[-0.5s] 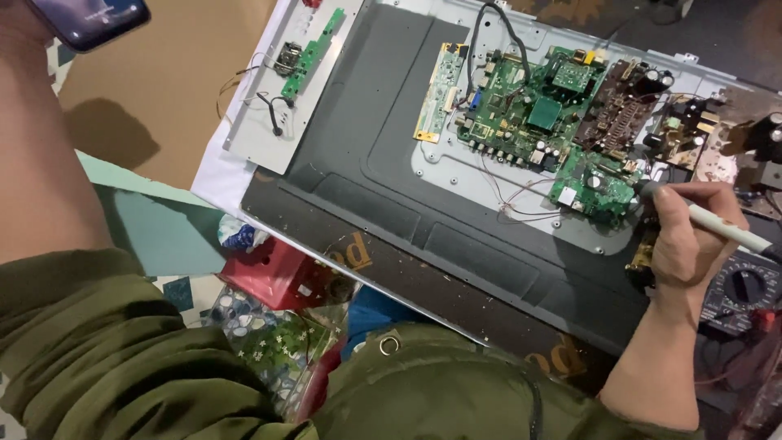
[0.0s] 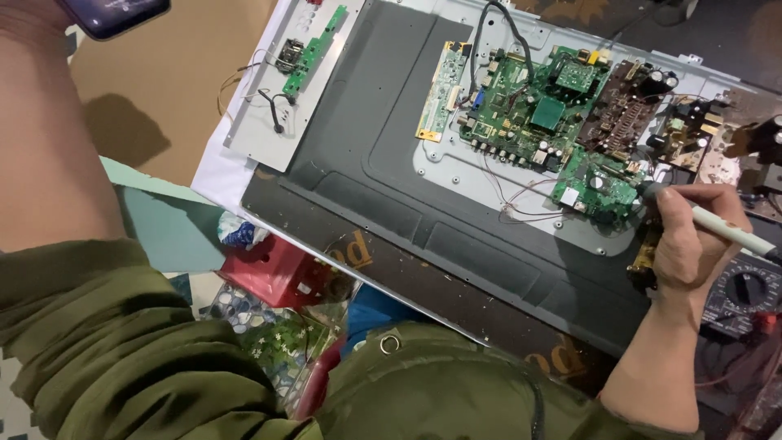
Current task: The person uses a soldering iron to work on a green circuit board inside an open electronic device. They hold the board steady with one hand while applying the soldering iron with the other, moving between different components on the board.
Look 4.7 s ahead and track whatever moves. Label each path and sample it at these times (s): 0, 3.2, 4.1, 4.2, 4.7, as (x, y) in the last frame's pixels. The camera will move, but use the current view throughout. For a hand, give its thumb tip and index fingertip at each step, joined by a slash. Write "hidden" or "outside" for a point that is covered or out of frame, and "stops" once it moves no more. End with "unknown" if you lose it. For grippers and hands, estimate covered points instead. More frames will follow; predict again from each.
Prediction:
white and grey soldering iron: (709, 220) (705, 231) (694, 235) stops
right hand: (666, 188)/(672, 191) (663, 199)/(670, 199) (652, 199)/(657, 197) stops

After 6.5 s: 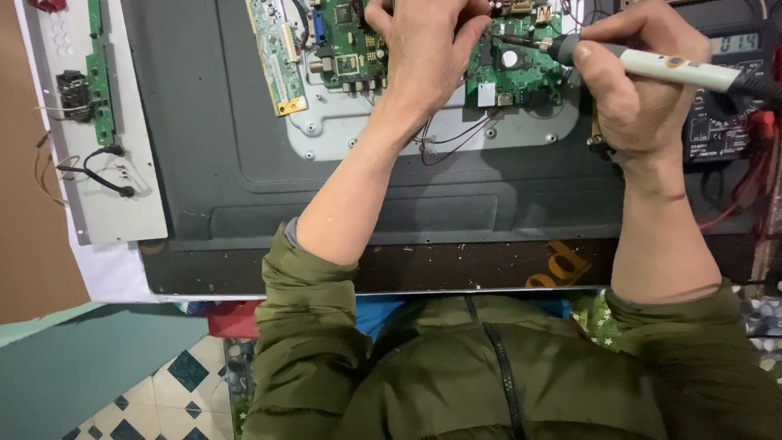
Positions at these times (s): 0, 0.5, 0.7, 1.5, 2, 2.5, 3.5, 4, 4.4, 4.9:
white and grey soldering iron: (650, 64) (651, 62) (651, 62) (641, 72) (633, 81) (645, 68) (646, 67) (640, 74) (643, 69) (638, 76)
right hand: (584, 43)/(588, 39) (587, 42)/(592, 31) (587, 42)/(592, 35) (579, 48)/(588, 42) (571, 52)/(583, 47) (580, 45)/(589, 38) (582, 46)/(589, 39) (574, 53)/(585, 44) (579, 48)/(589, 39) (573, 54)/(584, 44)

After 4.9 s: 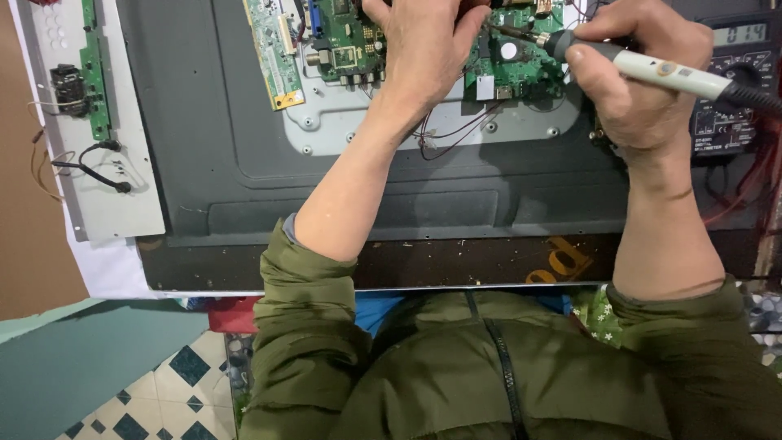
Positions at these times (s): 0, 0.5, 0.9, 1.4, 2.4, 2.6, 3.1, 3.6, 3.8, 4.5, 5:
white and grey soldering iron: (641, 67) (637, 68) (652, 59) (658, 56) (655, 60) (661, 59) (653, 60) (657, 62) (650, 67) (646, 72) (641, 73)
left hand: (474, 5)/(475, 11) (476, 5)/(475, 8) (473, 8)/(477, 11) (481, 31)/(479, 9) (492, 115)/outside (494, 109)/outside (498, 110)/outside (501, 108)/outside stops
right hand: (575, 44)/(586, 35) (573, 44)/(584, 36) (588, 37)/(597, 24) (595, 31)/(604, 17) (595, 37)/(603, 20) (600, 35)/(609, 18) (590, 37)/(598, 26) (589, 37)/(591, 18) (586, 37)/(586, 22) (578, 41)/(589, 27) (574, 43)/(585, 30)

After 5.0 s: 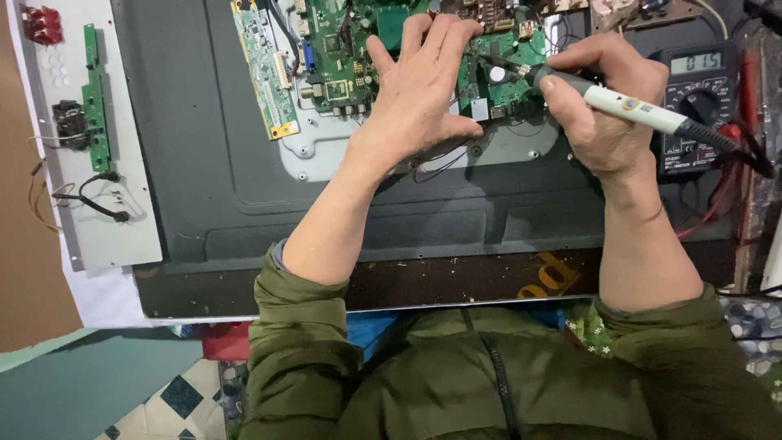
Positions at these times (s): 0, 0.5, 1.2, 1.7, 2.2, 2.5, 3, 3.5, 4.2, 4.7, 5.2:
left hand: (484, 131)/(473, 33) (481, 134)/(473, 34) (481, 132)/(473, 33) (479, 134)/(472, 31) (481, 137)/(474, 32) (482, 66)/(464, 20) (464, 29)/(460, 36) (462, 38)/(460, 46) stops

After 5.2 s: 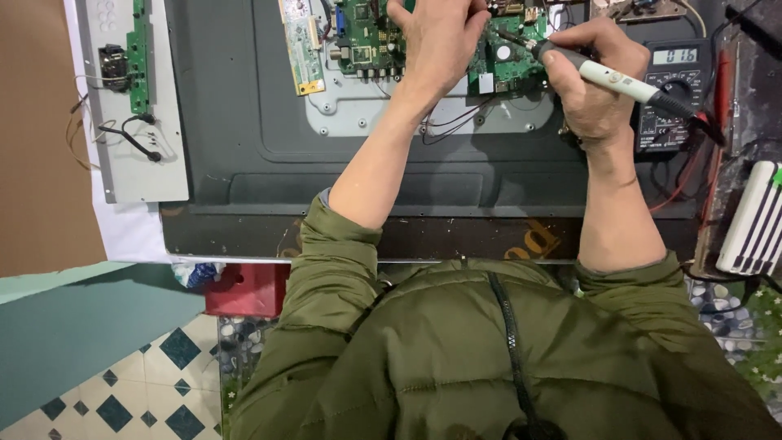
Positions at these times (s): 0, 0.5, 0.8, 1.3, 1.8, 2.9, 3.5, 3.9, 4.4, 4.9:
white and grey soldering iron: (599, 75) (596, 75) (593, 78) (599, 75) (595, 78) (582, 83) (585, 81) (587, 79) stops

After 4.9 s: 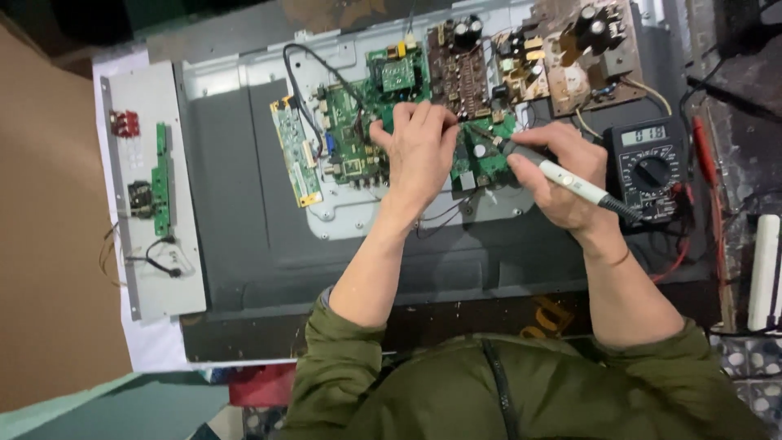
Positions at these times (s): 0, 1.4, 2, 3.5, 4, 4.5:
white and grey soldering iron: (557, 175) (583, 154) (578, 152) (567, 154) stops
left hand: (453, 127)/(450, 128) (429, 81)/(423, 69) (456, 96)/(448, 94) (459, 111)/(450, 108) (459, 115)/(451, 112) (457, 121)/(449, 114)
right hand: (512, 153)/(514, 140) (537, 132)/(539, 112) (539, 131)/(538, 113) (528, 137)/(528, 122) (525, 139)/(526, 122) (530, 135)/(532, 120)

